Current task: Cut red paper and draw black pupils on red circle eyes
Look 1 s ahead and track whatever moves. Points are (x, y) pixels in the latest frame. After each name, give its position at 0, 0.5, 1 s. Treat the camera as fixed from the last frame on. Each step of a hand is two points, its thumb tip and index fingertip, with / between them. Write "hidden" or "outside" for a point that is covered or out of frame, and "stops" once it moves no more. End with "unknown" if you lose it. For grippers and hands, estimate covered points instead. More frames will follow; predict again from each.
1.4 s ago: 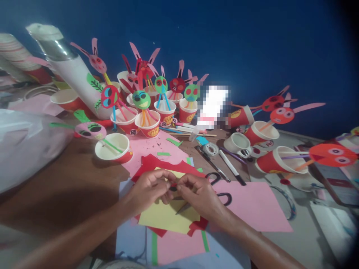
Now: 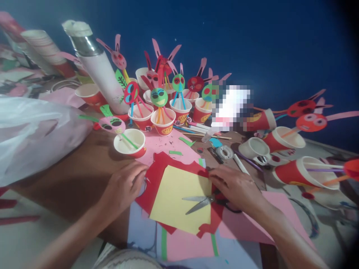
black-handled scissors: (211, 200) (211, 199) (221, 195)
left hand: (144, 173)/(148, 170) (146, 172)/(148, 169) (147, 177)/(143, 177)
right hand: (213, 175)/(211, 178) (225, 201)/(214, 186) (235, 200)/(221, 184)

